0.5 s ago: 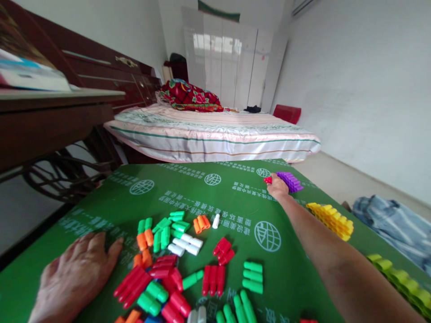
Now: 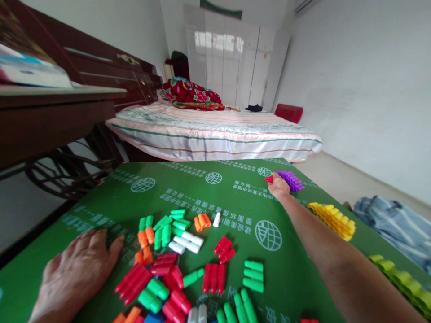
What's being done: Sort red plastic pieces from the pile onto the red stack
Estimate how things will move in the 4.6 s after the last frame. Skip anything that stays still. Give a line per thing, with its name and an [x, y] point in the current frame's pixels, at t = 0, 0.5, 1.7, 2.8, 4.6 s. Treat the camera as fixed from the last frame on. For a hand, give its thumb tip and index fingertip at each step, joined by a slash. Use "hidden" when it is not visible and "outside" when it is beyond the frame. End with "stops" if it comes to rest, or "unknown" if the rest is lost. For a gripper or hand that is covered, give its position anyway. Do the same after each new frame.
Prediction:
red plastic block: [224, 249] [224, 249] [224, 249] [269, 200] [276, 185]
right hand: [270, 184]/[271, 177] [275, 183]/[277, 173] [249, 230]/[241, 227] [274, 203]/[269, 197] [277, 189]/[281, 176]

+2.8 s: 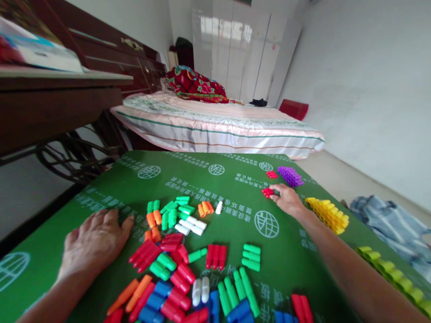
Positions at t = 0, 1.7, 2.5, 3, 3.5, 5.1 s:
red plastic block: [268, 193] [276, 179] [275, 179] [279, 181] stops
red plastic block: [216, 257] [216, 257] [216, 257] [216, 257] [217, 263] [255, 222]
right hand: [272, 196]/[268, 190] [276, 183]/[281, 172] [275, 183]/[282, 171] [279, 191]/[279, 180] [217, 256]/[213, 255] [255, 234]/[252, 226]

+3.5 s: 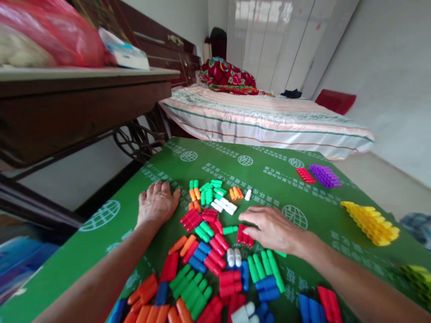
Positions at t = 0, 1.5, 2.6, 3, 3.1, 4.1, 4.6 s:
red plastic block: [245, 236] [281, 210] [312, 181] [312, 181] [313, 180] [321, 191] [321, 191]
right hand: [247, 230]/[242, 228] [280, 221]/[278, 213] [312, 185]/[320, 176] [311, 184]/[319, 175] [311, 184]/[320, 175] outside outside

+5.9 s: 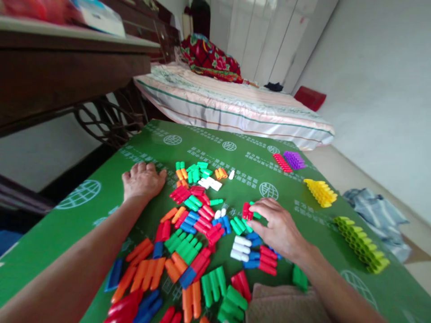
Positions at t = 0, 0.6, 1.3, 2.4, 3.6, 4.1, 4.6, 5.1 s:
red plastic block: [248, 211] [278, 155] [276, 155] [272, 156] [276, 154] stops
red plastic block: [197, 191] [197, 191] [197, 191] [197, 191] [236, 179] [251, 182] [278, 160] [280, 158]
right hand: [251, 220]/[247, 216] [278, 159]/[278, 159] [276, 156]/[277, 157] [270, 159]/[272, 156] [242, 182]/[234, 176] [251, 188]/[252, 184] [275, 164]/[277, 158] [280, 160]/[284, 152]

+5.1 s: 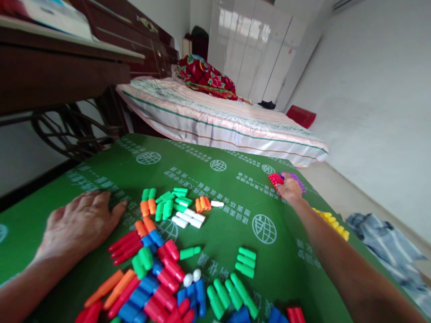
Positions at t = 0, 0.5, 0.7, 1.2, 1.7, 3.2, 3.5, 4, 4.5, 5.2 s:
red plastic block: [126, 248] [126, 248] [126, 248] [126, 248] [126, 248] [248, 220] [244, 218] [283, 188] stops
right hand: [279, 184]/[282, 174] [278, 184]/[282, 176] [278, 184]/[282, 175] [253, 188]/[252, 182] outside [249, 228]/[245, 216] [245, 224]/[244, 219] [283, 191]/[289, 181] unknown

